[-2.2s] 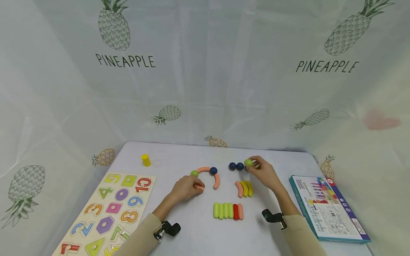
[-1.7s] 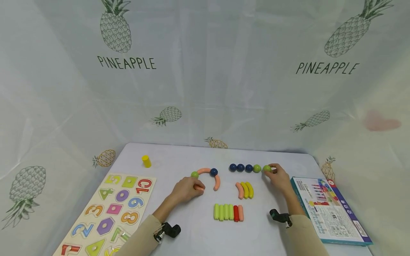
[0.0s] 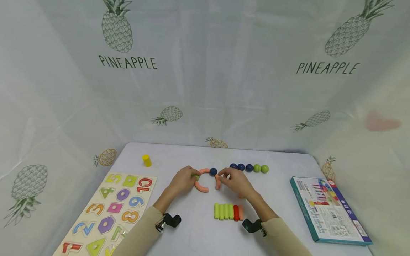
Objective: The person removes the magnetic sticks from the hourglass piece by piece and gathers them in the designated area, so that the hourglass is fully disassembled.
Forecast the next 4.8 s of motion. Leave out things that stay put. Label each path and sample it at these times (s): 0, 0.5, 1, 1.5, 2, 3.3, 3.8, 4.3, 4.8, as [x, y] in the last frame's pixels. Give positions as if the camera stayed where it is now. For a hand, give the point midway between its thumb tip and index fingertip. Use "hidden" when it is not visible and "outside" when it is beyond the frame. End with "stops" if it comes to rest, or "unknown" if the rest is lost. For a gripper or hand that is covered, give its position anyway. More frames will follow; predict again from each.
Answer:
curved pink magnetic stick: [201, 188] [204, 188] [203, 189] [205, 189] [214, 179] [235, 182] [235, 182] [235, 184] [236, 187]
curved pink magnetic stick: [218, 182] [218, 175] [219, 174] [221, 174] [217, 171] [219, 174] stops
right hand: [220, 180] [204, 192] [204, 194] [207, 195] [213, 182] [233, 184] [233, 184] [234, 184] [234, 187]

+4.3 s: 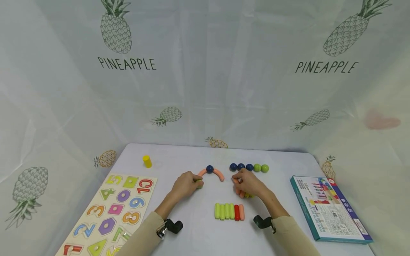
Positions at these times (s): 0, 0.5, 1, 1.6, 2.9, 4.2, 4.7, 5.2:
green magnetic ball: [199, 182] [199, 182] [200, 183] [211, 187] [223, 169] stops
dark blue magnetic ball: [209, 169] [209, 169] [209, 169] [201, 170] [196, 172] [201, 185] [205, 185] [205, 185]
curved pink magnetic stick: [202, 172] [203, 172] [202, 172] [201, 177] [200, 184] [211, 190] stops
curved pink magnetic stick: [220, 174] [220, 174] [220, 173] [211, 166] [204, 167] [202, 174] stops
right hand: [234, 184] [234, 187] [235, 190] [215, 189] [223, 171] [216, 182] [210, 191] [211, 191]

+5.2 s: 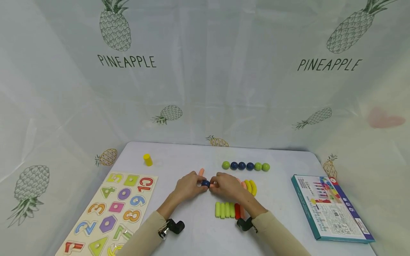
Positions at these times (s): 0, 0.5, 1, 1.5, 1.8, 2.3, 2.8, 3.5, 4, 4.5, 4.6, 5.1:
curved pink magnetic stick: [213, 186] [216, 181] [223, 182] [232, 187] [231, 188] [231, 188] [233, 187] hidden hidden hidden hidden [234, 185]
curved pink magnetic stick: [201, 172] [199, 172] [200, 172] [199, 171] [199, 172] [199, 171] [204, 173] [215, 183] [215, 183] [214, 183] [215, 183] [230, 173]
right hand: [211, 189] [214, 184] [223, 177] [229, 181] [227, 182] [228, 182] [231, 181] [215, 185] [214, 187] [212, 187] [213, 187] [229, 177]

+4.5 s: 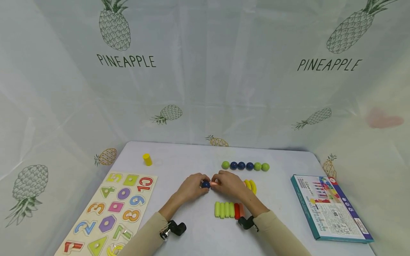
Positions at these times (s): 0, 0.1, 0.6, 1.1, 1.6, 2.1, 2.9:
dark blue magnetic ball: [206, 184] [206, 184] [205, 178] [211, 167] [215, 164] stops
curved pink magnetic stick: [214, 183] [215, 183] [229, 173] [259, 178] [259, 186] stops
left hand: [210, 188] [210, 188] [210, 181] [214, 169] [219, 165] stops
right hand: [212, 187] [212, 187] [228, 177] [259, 179] [259, 184] [259, 186] [251, 186]

